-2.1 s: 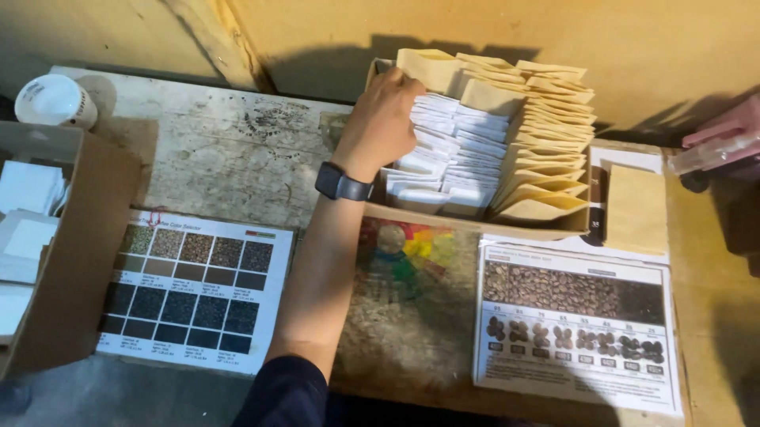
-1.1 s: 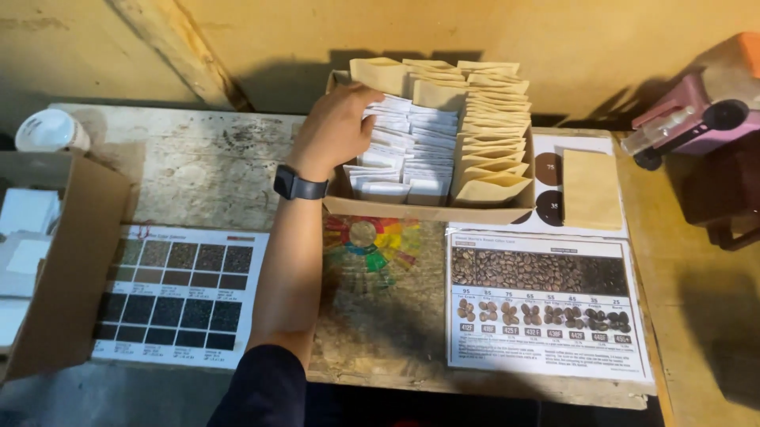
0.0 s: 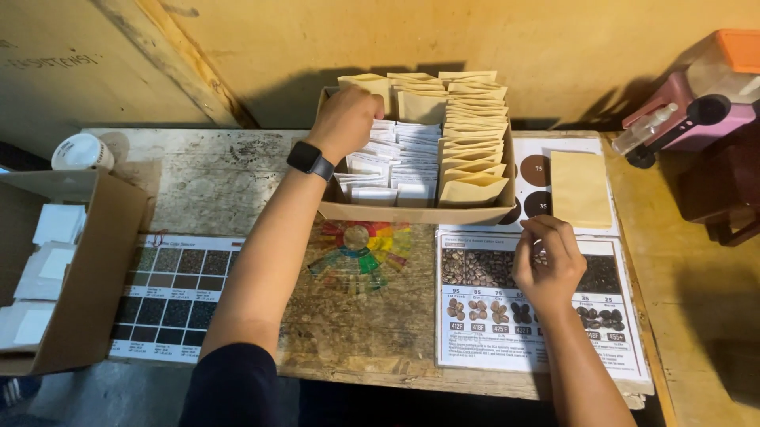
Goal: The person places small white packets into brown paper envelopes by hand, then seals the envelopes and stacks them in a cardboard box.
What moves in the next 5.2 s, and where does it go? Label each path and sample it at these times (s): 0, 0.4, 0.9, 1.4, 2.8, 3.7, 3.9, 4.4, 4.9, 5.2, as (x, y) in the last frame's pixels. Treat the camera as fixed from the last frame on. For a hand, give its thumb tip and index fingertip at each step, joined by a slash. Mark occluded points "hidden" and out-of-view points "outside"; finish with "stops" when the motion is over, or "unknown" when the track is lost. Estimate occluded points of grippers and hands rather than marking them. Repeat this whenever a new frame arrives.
small white packet: hidden (374, 112) (439, 165) (499, 247) (456, 257) (455, 251) (456, 256) (455, 257) (465, 250) (466, 247)
left hand: (369, 122)/(375, 121) (368, 103)/(376, 105) (427, 140)/(438, 134) (482, 256)/(482, 234) (465, 257)/(468, 252) (467, 249)/(465, 240) (470, 254)/(468, 243) (469, 257)/(470, 241) (465, 260)/(466, 248) (463, 259)/(459, 251)
right hand: (534, 229)/(523, 224) (534, 230)/(526, 222) (521, 233)/(517, 227) (498, 249)/(503, 245) (476, 269)/(475, 263) (467, 264)/(472, 260) (458, 266)/(462, 259) (464, 262)/(465, 261) (483, 252)/(485, 248) (464, 260)/(473, 261)

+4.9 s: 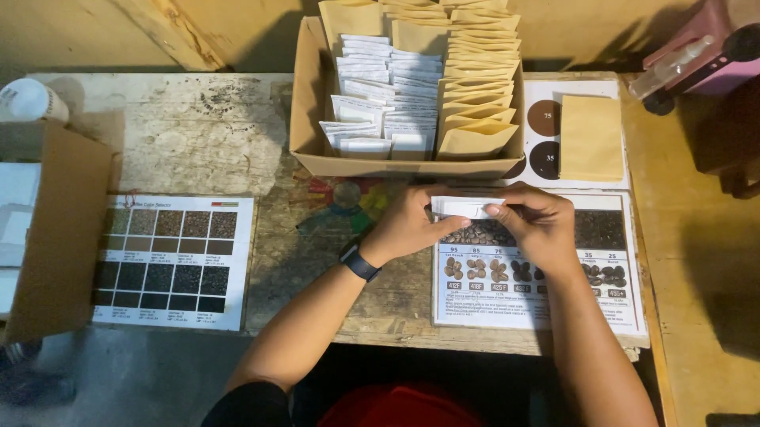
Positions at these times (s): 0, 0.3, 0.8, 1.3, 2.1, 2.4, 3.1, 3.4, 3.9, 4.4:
small white packet: (465, 209) (468, 204) (471, 209) (498, 218) (540, 241) stops
brown paper envelope: (590, 139) (590, 139) (590, 139) (590, 139) (590, 139) (590, 139) (592, 137) (597, 168) (499, 238) (499, 235)
left hand: (465, 220)/(466, 207) (463, 218)/(459, 209) (463, 215)/(452, 220) (479, 225)/(463, 229) (473, 238)/(484, 217) (475, 237)/(487, 217) (475, 241)/(485, 223) (478, 240)/(486, 220) (481, 248)/(482, 218) (484, 241)/(478, 228)
right hand: (484, 210)/(487, 205) (464, 219)/(474, 220) (472, 223)/(474, 207) (479, 223)/(481, 214) (539, 240)/(549, 220) (584, 187)/(589, 160) (606, 172)/(595, 166) (626, 188)/(634, 188) (526, 234)/(548, 230) (527, 237)/(543, 226)

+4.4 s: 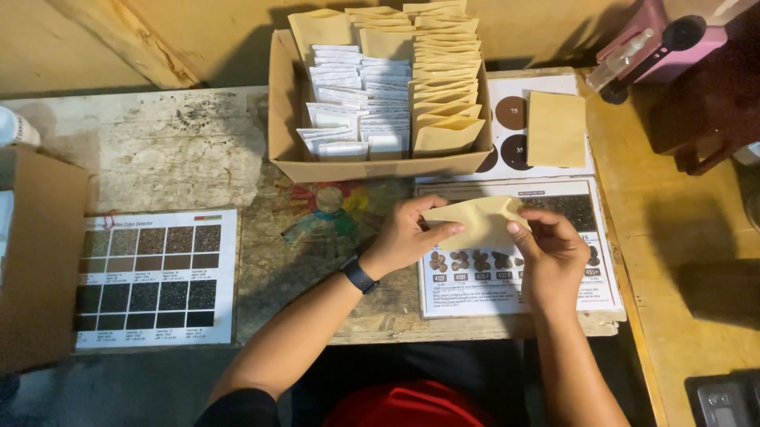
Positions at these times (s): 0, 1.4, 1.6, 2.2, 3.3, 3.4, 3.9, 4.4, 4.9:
brown paper envelope: (477, 223) (476, 232) (470, 232) (438, 223) (425, 226) (428, 229) (431, 230) (421, 220) (425, 221)
left hand: (464, 230)/(457, 218) (460, 230)/(460, 192) (458, 229)/(455, 183) (428, 242)/(452, 162) (420, 203)/(456, 182) (422, 205)/(458, 185) (430, 210)/(459, 188) (425, 200)/(442, 179) (436, 204)/(447, 182)
right hand: (504, 224)/(518, 212) (486, 245)/(485, 243) (475, 251)/(476, 255) (477, 268)/(448, 240) (419, 270)/(436, 278) (418, 271)/(438, 278) (421, 270)/(439, 281) (479, 256)/(486, 240) (500, 237)/(499, 231)

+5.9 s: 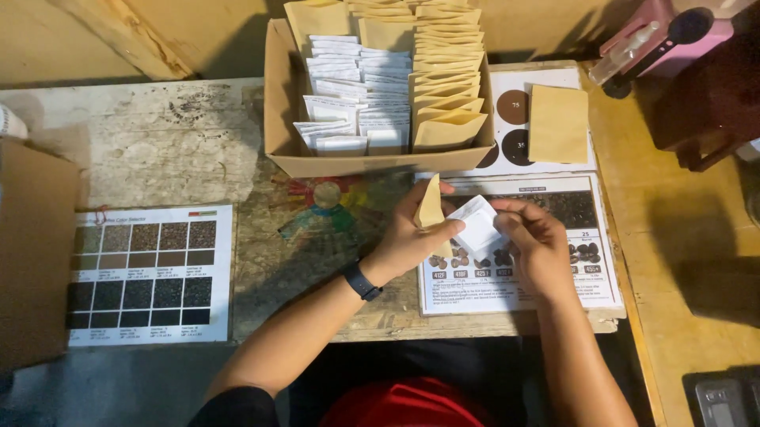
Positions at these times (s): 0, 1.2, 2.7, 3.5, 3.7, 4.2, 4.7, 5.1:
small white packet: (479, 228) (469, 213) (474, 201) (479, 206) (476, 220) (466, 241) (462, 227) (469, 221)
brown paper envelope: (431, 212) (417, 203) (418, 203) (418, 206) (400, 194) (386, 190) (401, 194) (407, 194)
left hand: (463, 227)/(452, 192) (448, 203)/(434, 176) (448, 202)/(432, 179) (452, 206)/(437, 179) (433, 192)/(426, 162) (403, 196)/(401, 148) (427, 210)/(421, 157) (434, 211)/(429, 159)
right hand: (492, 220)/(490, 203) (465, 223)/(465, 220) (485, 208)/(489, 204) (475, 212)/(475, 208) (481, 220)/(474, 214) (472, 244)/(459, 233) (467, 232)/(459, 221) (472, 221)/(465, 213)

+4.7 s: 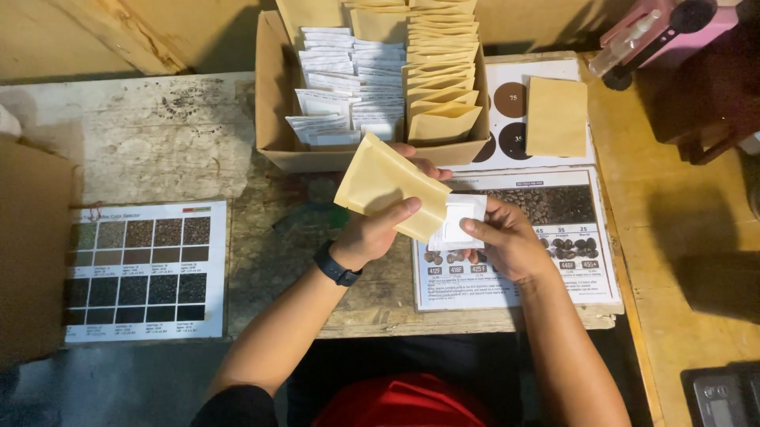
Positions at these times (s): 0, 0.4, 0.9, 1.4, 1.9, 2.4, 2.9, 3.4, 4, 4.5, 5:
small white packet: (456, 222) (463, 216) (466, 216) (465, 230) (463, 225) (468, 217) (473, 210) (469, 214) (458, 222) (442, 249) (440, 261)
brown paper envelope: (392, 189) (399, 189) (398, 191) (397, 190) (400, 191) (405, 192) (410, 195) (408, 197) (399, 197) (398, 195) (405, 205)
left hand: (418, 205)/(413, 151) (426, 206)/(421, 153) (421, 202)/(416, 151) (419, 202)/(415, 150) (430, 213)/(428, 154) (436, 213)/(428, 157) (446, 217)/(432, 154) (446, 216)/(434, 156) (447, 221)/(426, 157) (430, 235)/(434, 153) (428, 232)/(447, 164)
right hand: (462, 226)/(454, 216) (467, 216)/(460, 208) (470, 216)/(460, 204) (456, 236)/(450, 211) (457, 234)/(449, 216) (448, 238)/(453, 210) (448, 232)/(455, 205) (449, 230)/(448, 212) (455, 221)/(439, 220) (432, 246)/(439, 241) (441, 252)/(437, 251)

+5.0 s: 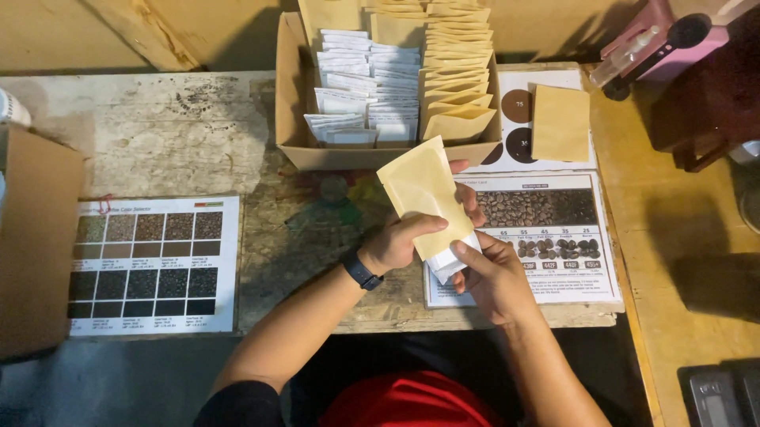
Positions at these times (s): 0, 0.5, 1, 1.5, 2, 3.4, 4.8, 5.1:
brown paper envelope: (425, 199) (433, 204) (433, 203) (434, 195) (454, 207) (449, 216) (508, 230) (495, 223)
left hand: (448, 225)/(466, 161) (449, 243)/(481, 178) (457, 236)/(482, 191) (462, 242)/(491, 215) (475, 269)/(495, 283) (453, 216)/(485, 188) (483, 246)/(469, 241) (478, 237)/(472, 228)
right hand: (454, 248)/(450, 248) (465, 250)/(460, 253) (463, 256)/(461, 250) (464, 264)/(459, 228) (481, 248)/(467, 235) (478, 298)/(461, 238) (515, 244)/(565, 220) (489, 238)/(494, 231)

